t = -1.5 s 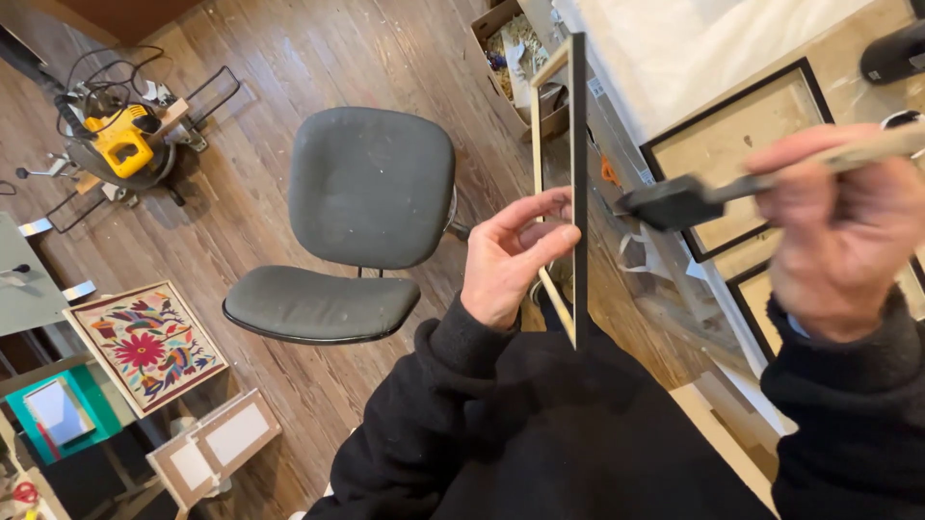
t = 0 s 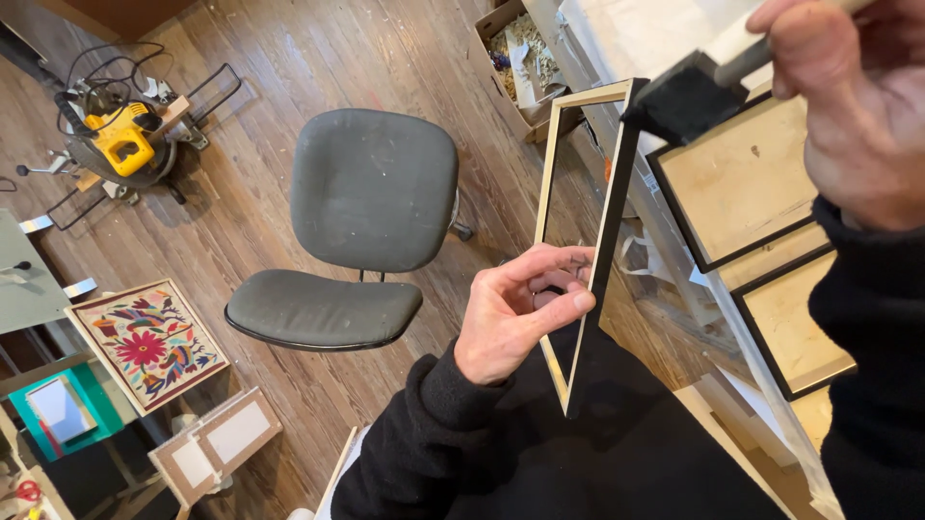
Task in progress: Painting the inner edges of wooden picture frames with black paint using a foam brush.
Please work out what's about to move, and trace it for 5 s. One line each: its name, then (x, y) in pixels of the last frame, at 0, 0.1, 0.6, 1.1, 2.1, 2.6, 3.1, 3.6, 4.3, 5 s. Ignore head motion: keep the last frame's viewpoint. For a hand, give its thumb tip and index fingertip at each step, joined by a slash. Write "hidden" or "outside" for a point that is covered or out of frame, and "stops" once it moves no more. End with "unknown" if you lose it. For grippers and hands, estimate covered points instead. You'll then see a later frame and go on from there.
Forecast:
wooden picture frame with black edges: (585, 238) (587, 241) (589, 241) (580, 227) (576, 240) (578, 245) (568, 234) (560, 228) (547, 229) (550, 232)
foam brush with wooden handle: (752, 61) (763, 32) (787, 19) (734, 120) (658, 315) (657, 401) (647, 475) (689, 501) (657, 424) (644, 333)
left hand: (586, 301)/(595, 255) (587, 304)/(595, 258) (583, 304)/(592, 259) (582, 280)/(589, 231) (569, 259)/(586, 222) (522, 220)/(590, 226) (512, 213)/(578, 213) (501, 203)/(565, 199) (493, 202)/(555, 200) (507, 211)/(565, 214)
right hand: (798, 50)/(779, 63) (827, 23)/(787, 44) (851, 25)/(809, 53) (719, 138)/(732, 102) (650, 336)/(644, 300) (653, 433)/(640, 393) (648, 500)/(632, 455) outside/(674, 507) (664, 461)/(645, 416) (649, 355)/(635, 338)

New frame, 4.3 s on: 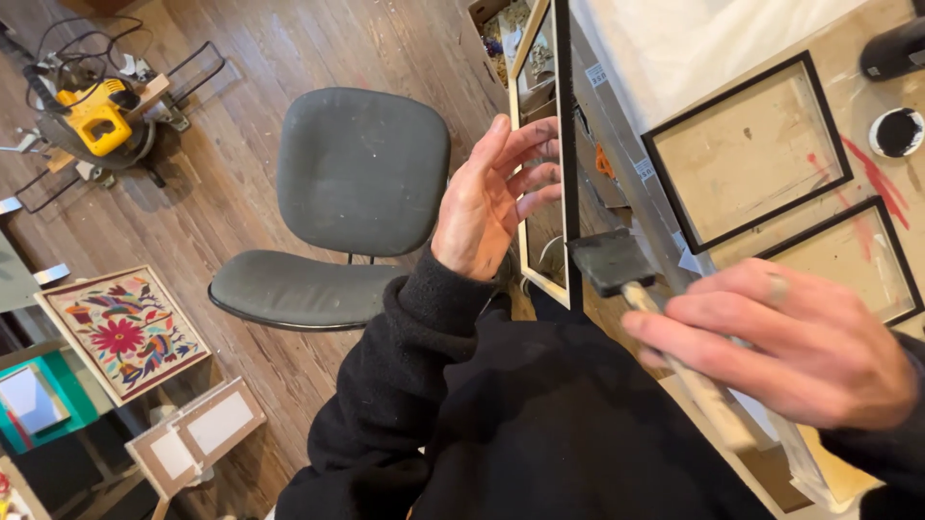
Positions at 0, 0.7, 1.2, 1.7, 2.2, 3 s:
wooden picture frame with black edges: (546, 153) (549, 157) (557, 179) (588, 171) (604, 167) (827, 311)
foam brush with wooden handle: (658, 325) (642, 247) (662, 192) (678, 148) (691, 113) outside
left hand: (494, 121)/(555, 126) (507, 133)/(564, 141) (518, 162)/(574, 171) (538, 155)/(593, 170) (560, 137)/(616, 159) (796, 258)/(815, 289)
right hand: (663, 364)/(646, 314) (648, 267)/(634, 255) unknown

